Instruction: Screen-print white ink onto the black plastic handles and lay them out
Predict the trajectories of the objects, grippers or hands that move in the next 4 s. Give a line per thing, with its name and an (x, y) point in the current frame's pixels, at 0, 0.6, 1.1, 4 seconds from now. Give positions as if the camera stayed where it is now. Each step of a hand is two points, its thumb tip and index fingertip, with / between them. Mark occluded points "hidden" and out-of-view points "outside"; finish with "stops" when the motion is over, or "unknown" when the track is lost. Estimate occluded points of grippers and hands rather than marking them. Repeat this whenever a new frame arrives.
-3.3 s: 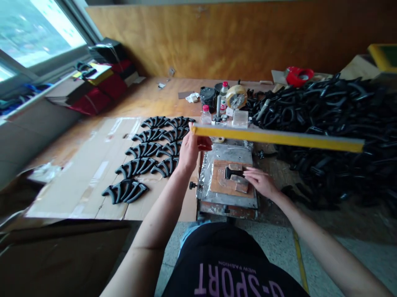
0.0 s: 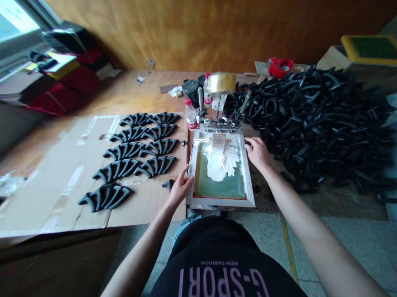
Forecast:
hinged screen-printing frame: (220, 167) (219, 167) (221, 167) (236, 123)
small ink squeegee: (218, 144) (224, 168) (219, 143) (223, 112)
right hand: (244, 147)/(242, 141) (227, 171)/(224, 174) (221, 145)/(218, 134) (257, 133)/(255, 134)

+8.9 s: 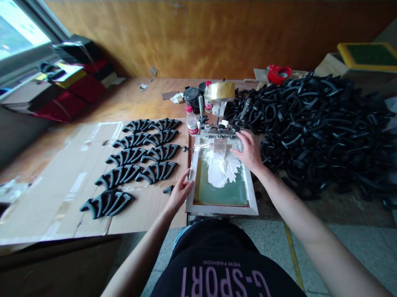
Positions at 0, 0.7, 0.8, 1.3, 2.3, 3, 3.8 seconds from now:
hinged screen-printing frame: (221, 173) (220, 172) (221, 174) (227, 161) (236, 126) (224, 172) (221, 172)
small ink squeegee: (220, 149) (219, 173) (222, 183) (220, 133) (220, 133) (220, 133) (218, 172)
left hand: (194, 180)/(192, 173) (194, 182)/(194, 177) (195, 182)/(194, 176) (176, 150)/(189, 153) (172, 195)/(169, 203) (184, 171)/(191, 170) (195, 184)/(194, 179)
right hand: (235, 149)/(237, 139) (225, 176)/(221, 179) (224, 182)/(220, 184) (254, 135)/(252, 134) (255, 172)/(257, 167) (247, 164)/(242, 162) (224, 174)/(221, 176)

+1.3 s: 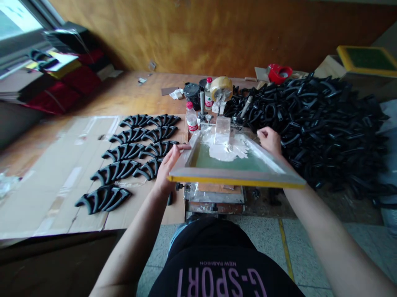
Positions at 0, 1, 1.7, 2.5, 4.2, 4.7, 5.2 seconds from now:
hinged screen-printing frame: (226, 158) (236, 124) (223, 170) (220, 170) (237, 127) (239, 127) (219, 169)
small ink squeegee: (222, 130) (222, 130) (222, 130) (218, 169) (222, 110) (222, 110) (219, 147)
black plastic handle: hidden (256, 167) hidden hidden hidden hidden (156, 199)
black plastic handle: hidden hidden hidden hidden (262, 164) (221, 171) hidden
left hand: (177, 145)/(189, 149) (171, 191)/(167, 199) (185, 167)/(191, 166) (194, 180)/(193, 175) unknown
right hand: (254, 133)/(253, 133) (253, 170)/(256, 165) (246, 162)/(241, 160) (223, 171)/(220, 173) (264, 167)/(260, 161) (223, 175)/(218, 172) (222, 153)/(221, 143)

